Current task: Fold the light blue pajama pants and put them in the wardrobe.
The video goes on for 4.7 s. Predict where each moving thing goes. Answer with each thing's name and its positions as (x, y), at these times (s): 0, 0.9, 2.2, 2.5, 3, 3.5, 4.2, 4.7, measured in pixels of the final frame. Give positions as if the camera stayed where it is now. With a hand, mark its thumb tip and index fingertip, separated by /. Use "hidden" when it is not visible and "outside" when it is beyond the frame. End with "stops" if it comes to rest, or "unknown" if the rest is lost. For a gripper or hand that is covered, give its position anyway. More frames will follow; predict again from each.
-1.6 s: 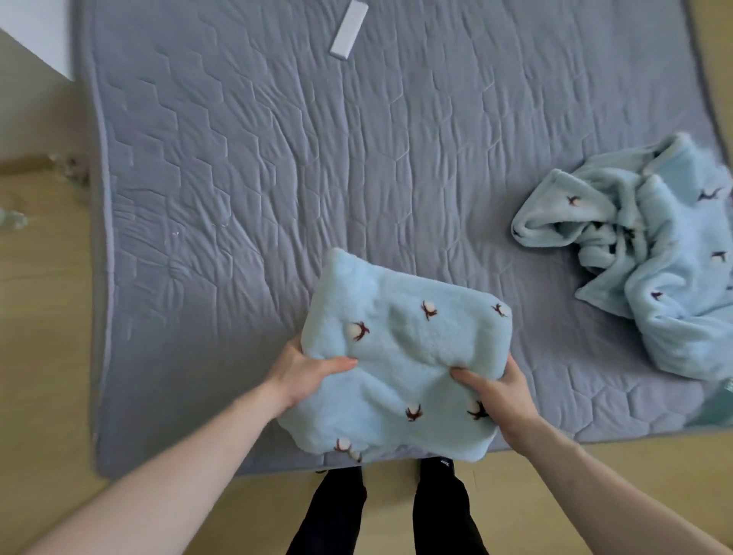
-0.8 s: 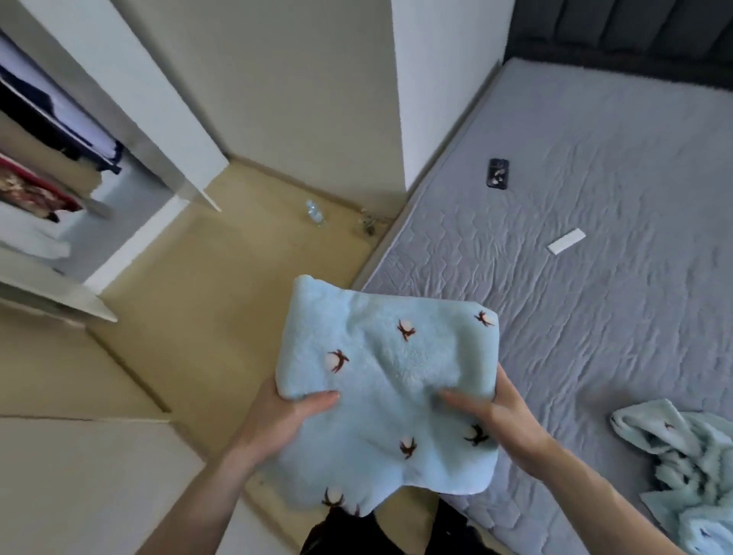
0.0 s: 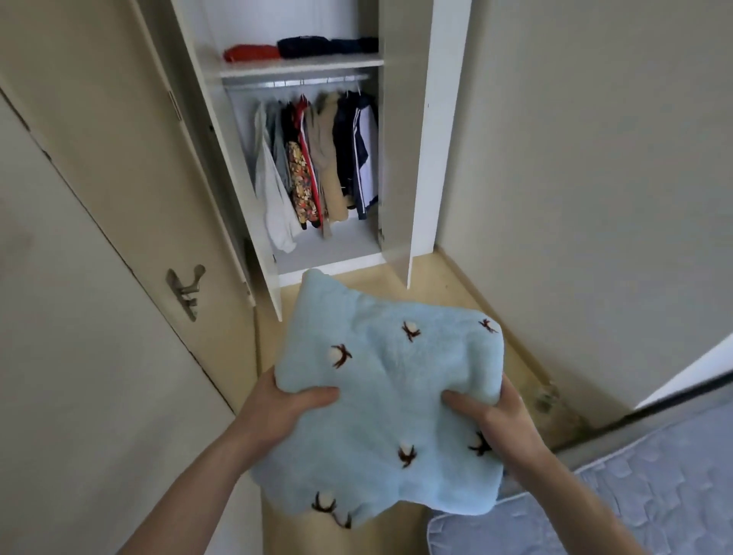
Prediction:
light blue pajama pants: (387, 400) (347, 122) (313, 37) (298, 27) (267, 23) (255, 39) (250, 35) (257, 30)
left hand: (338, 393)/(330, 365) (314, 138)/(303, 135) (294, 41)/(285, 44) (281, 21)/(275, 24) (253, 16)/(248, 22) (262, 37)/(257, 41) (272, 52)/(266, 44) (294, 60)/(292, 53)
right hand: (446, 392)/(456, 366) (378, 141)/(382, 127) (331, 40)/(334, 32) (315, 28)/(316, 24) (284, 22)/(288, 17) (275, 47)/(279, 45) (279, 50)/(283, 43) (312, 67)/(310, 50)

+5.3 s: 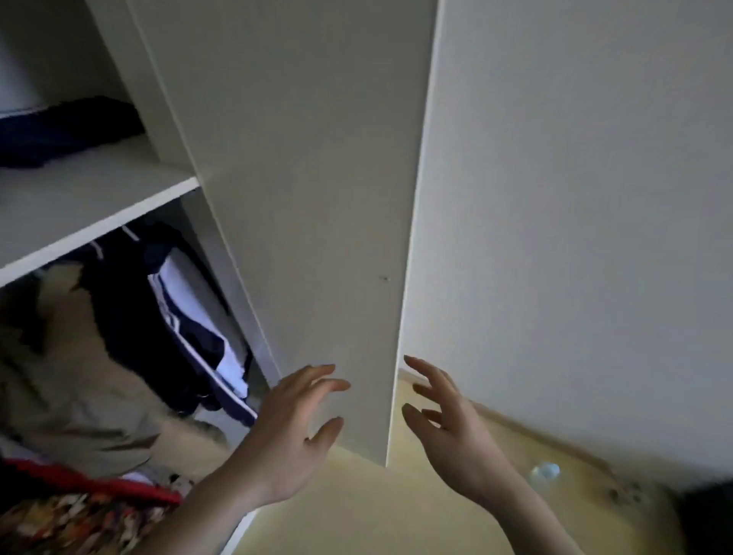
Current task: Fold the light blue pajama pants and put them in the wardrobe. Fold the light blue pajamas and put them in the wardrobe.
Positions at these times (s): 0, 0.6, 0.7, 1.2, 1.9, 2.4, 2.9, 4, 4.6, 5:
left hand: (339, 416)/(350, 386) outside outside unknown
right hand: (408, 403)/(404, 358) outside outside unknown

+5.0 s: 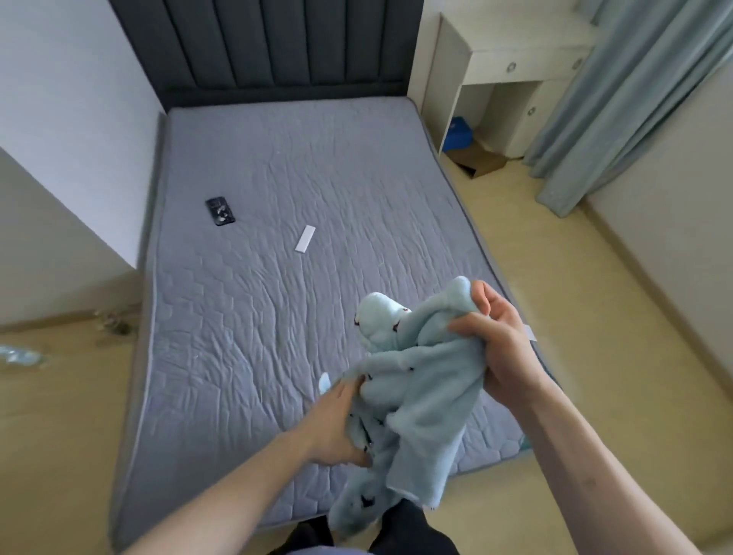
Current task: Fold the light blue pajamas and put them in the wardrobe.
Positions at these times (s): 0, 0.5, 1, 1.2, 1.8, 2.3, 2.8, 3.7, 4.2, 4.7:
light blue pajama top: (412, 395) (327, 377) (266, 465) (276, 480) (346, 433) (320, 414) (251, 407) (349, 390) (332, 425) (306, 365)
left hand: (380, 462)/(371, 373) (231, 381)/(211, 389) (184, 521)/(169, 540) (228, 455)/(221, 423) (287, 485)/(292, 447) (215, 416)/(205, 427) (187, 408)/(158, 417) (237, 404)/(227, 423) (251, 434)/(238, 439) (244, 316)/(236, 318)
right hand: (450, 328)/(484, 317) (439, 276)/(460, 281) (315, 414)/(303, 390) (257, 463)/(244, 446) (317, 465)/(316, 451) (397, 449)/(391, 387) (289, 380)/(276, 381) (448, 369)/(457, 378) (419, 340)/(392, 315) (330, 246)/(332, 239)

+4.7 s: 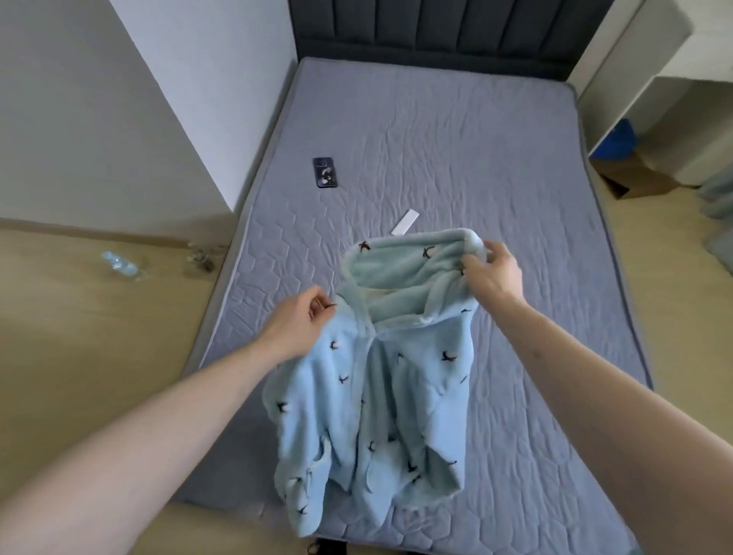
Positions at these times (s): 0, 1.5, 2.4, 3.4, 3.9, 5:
light blue pajama top: (384, 383) (358, 367) (366, 388) (362, 383) (370, 381) (380, 387)
left hand: (335, 310)/(326, 310) (223, 365)/(216, 355) (292, 476)/(281, 484) (300, 459)/(296, 464) (232, 383)/(209, 391) (340, 449)/(325, 448)
right hand: (468, 254)/(470, 244) (506, 374)/(535, 360) (438, 495)/(444, 497) (332, 458)/(333, 443) (346, 433)/(341, 429) (471, 374)/(495, 381)

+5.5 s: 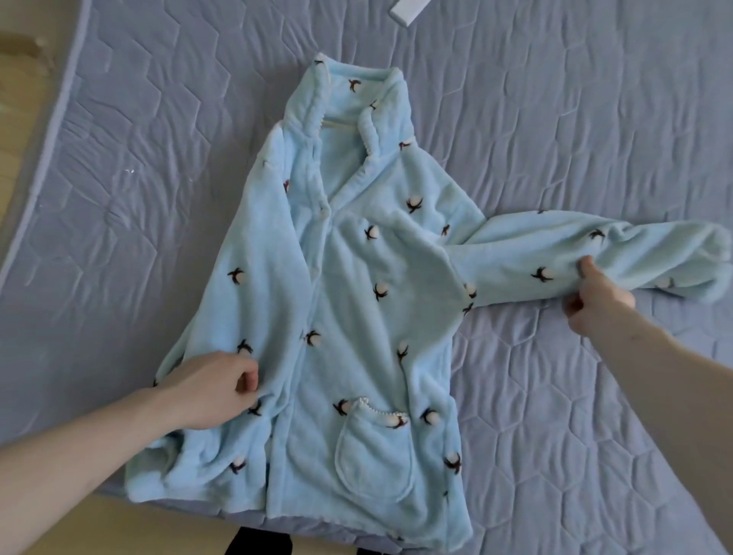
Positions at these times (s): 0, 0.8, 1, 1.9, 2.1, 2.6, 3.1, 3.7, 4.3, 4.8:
light blue pajama top: (338, 315) (326, 327) (324, 320) (320, 320) (322, 313) (335, 308) (345, 287) (339, 292) (309, 312) (310, 358)
left hand: (254, 389)/(246, 393) (313, 352)/(305, 306) (320, 376)/(269, 331) (284, 477)/(295, 453) (248, 329)/(247, 292) (306, 297)/(238, 237) (317, 297)/(240, 239) (317, 297)/(242, 235) (301, 183)/(271, 101) (219, 269)/(244, 263)
right hand: (583, 249)/(587, 274) (429, 392)/(401, 391) (424, 429)/(401, 433) (407, 480)/(376, 458) (375, 449)/(359, 417) (393, 254)/(397, 232) (377, 132)/(428, 127) (373, 162)/(366, 137) (393, 219)/(348, 215) (434, 311)/(407, 300)

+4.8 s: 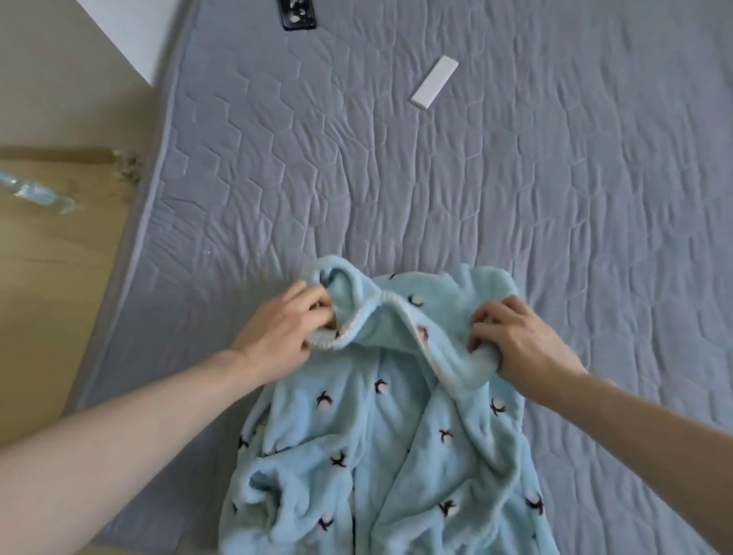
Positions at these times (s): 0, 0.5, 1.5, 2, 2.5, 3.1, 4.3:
light blue pajama top: (389, 406) (386, 415) (397, 422) (394, 424) (391, 427) (390, 435) (396, 322)
left hand: (305, 332)/(327, 324) (354, 325)/(315, 295) (360, 387)/(345, 325) (302, 400)/(247, 360) (274, 502)/(274, 508) (254, 480)/(205, 468) (359, 315)/(359, 279)
right hand: (498, 351)/(472, 344) (430, 398)/(453, 334) (432, 399)/(453, 344) (465, 443)/(513, 396) (481, 530)/(496, 526) (486, 499)/(513, 477) (427, 324)/(450, 284)

